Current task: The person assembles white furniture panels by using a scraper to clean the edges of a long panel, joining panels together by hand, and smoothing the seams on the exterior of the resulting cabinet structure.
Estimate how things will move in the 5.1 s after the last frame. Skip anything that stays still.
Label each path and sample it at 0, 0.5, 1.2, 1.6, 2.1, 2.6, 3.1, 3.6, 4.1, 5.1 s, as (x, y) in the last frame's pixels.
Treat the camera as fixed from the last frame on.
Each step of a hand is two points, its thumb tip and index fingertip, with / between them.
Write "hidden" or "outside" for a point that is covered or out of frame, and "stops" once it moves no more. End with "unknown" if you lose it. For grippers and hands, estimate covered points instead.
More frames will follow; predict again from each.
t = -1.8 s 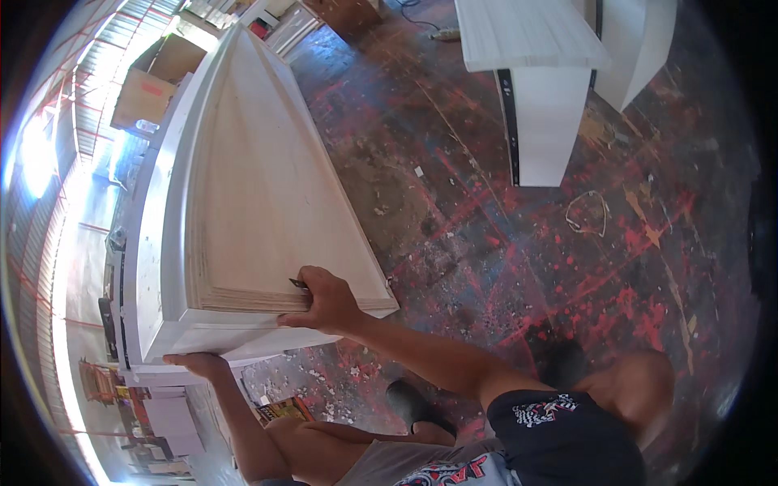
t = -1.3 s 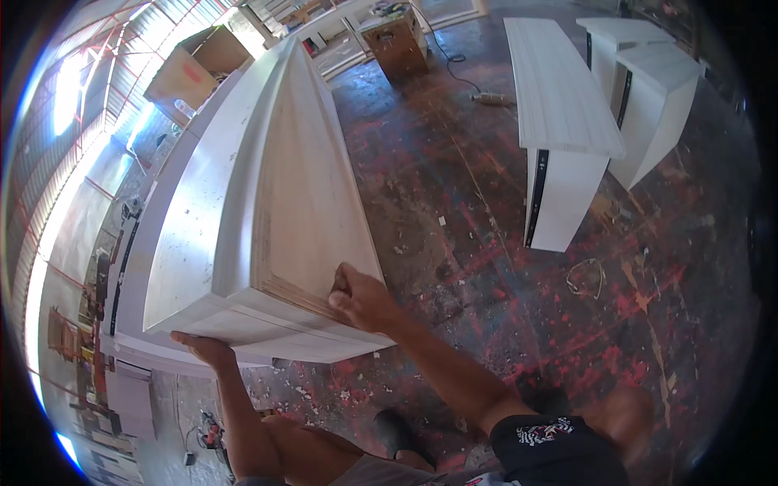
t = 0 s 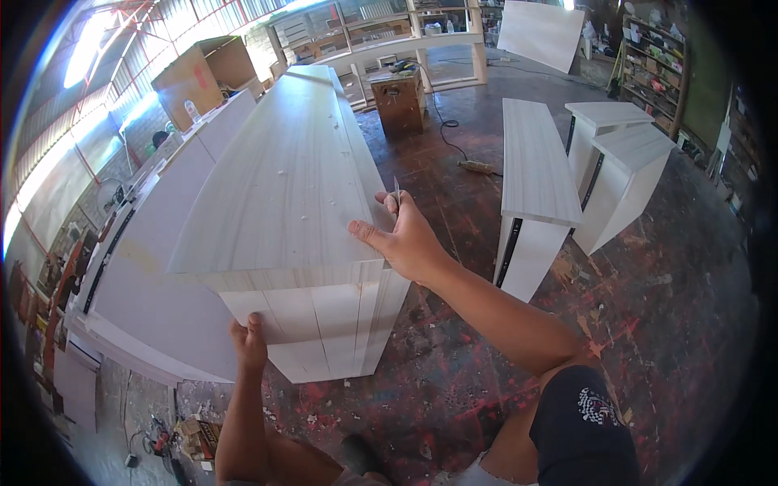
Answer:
long white wood-grain cabinet: (304, 213) (305, 221) (336, 211) (360, 208) (387, 207) (402, 208) (391, 215) (351, 212) (337, 229) (338, 218)
small dark metal scraper blade: (396, 193) (444, 238) (464, 271) (482, 272) (497, 275) (510, 278) hidden hidden hidden hidden
left hand: (252, 313)/(257, 307) (257, 310)/(265, 303) (279, 304)/(282, 297) (301, 300)/(303, 292) (343, 291)/(337, 289) (362, 288)/(346, 294) (370, 290)/(355, 297) (394, 298)/(377, 284) (375, 333)/(370, 324) (369, 338)/(359, 327)
right hand: (353, 225)/(386, 210) (438, 241)/(415, 239) (453, 269)/(444, 268) (475, 268)/(463, 260) (497, 270)/(483, 261) (503, 272)/(489, 261) (509, 271)/(495, 260) (537, 255)/(522, 238) (531, 239)/(508, 219) (549, 245)/(527, 226)

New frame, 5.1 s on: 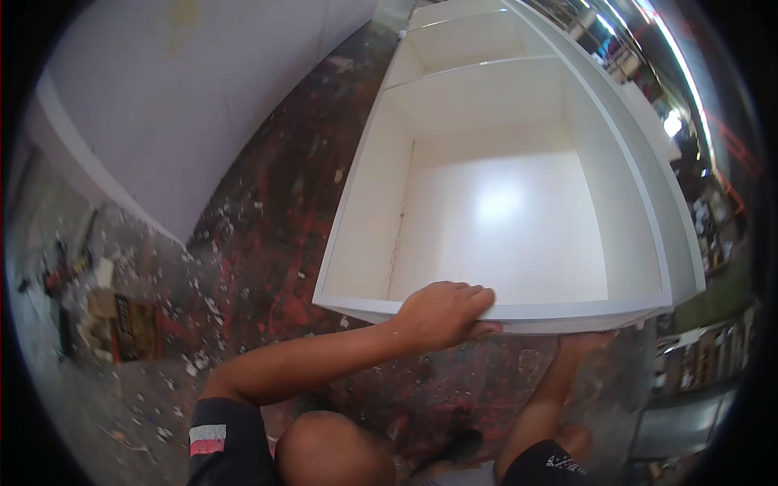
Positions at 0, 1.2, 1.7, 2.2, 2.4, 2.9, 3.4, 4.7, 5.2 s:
long white wood-grain cabinet: (492, 152) (501, 140) (486, 140) (501, 106) (500, 109) (498, 118) (514, 115) (533, 55) (483, 50)
small dark metal scraper blade: hidden hidden hidden hidden hidden hidden (595, 121) (572, 84) (576, 239)
left hand: (496, 330)/(483, 307) (429, 347)/(436, 336) (435, 353)/(442, 342) (469, 369)/(468, 360) (468, 372)/(472, 357) (463, 388)/(488, 357) (452, 371)/(482, 343) (603, 206)/(591, 212) (420, 84)/(406, 118)
right hand: (621, 328)/(610, 298) (605, 331)/(582, 326) (626, 324)/(617, 332) (603, 153)/(612, 147) (606, 150)/(614, 144) (608, 149)/(614, 142) (602, 138)/(603, 135) (573, 90)/(583, 101) (556, 219)/(574, 238)

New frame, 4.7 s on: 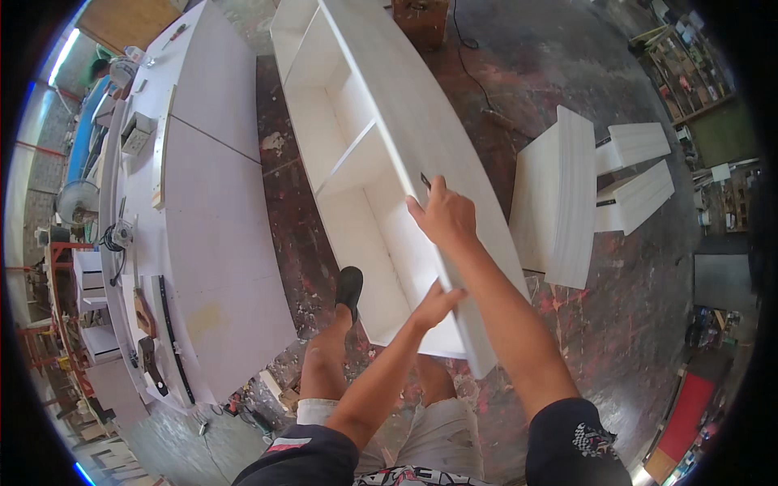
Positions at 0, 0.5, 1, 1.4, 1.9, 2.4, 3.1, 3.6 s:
long white wood-grain cabinet: (383, 164) (348, 178) (314, 201) (302, 204) (284, 181) stops
small dark metal scraper blade: (425, 181) (468, 286) (417, 305) (398, 312) hidden hidden hidden hidden
left hand: (464, 290)/(468, 278) (341, 323)/(346, 314) (294, 327)/(301, 322) (282, 327)/(287, 326) (293, 334)/(265, 352) (410, 269)/(400, 278) (299, 98)/(298, 111) (240, 26)/(240, 35)
right hand: (425, 197)/(440, 191) (447, 286)/(469, 282) (398, 305)/(420, 303) (379, 312)/(402, 308) (517, 312)/(523, 306) (542, 197)/(553, 196) outside/(426, 1) outside

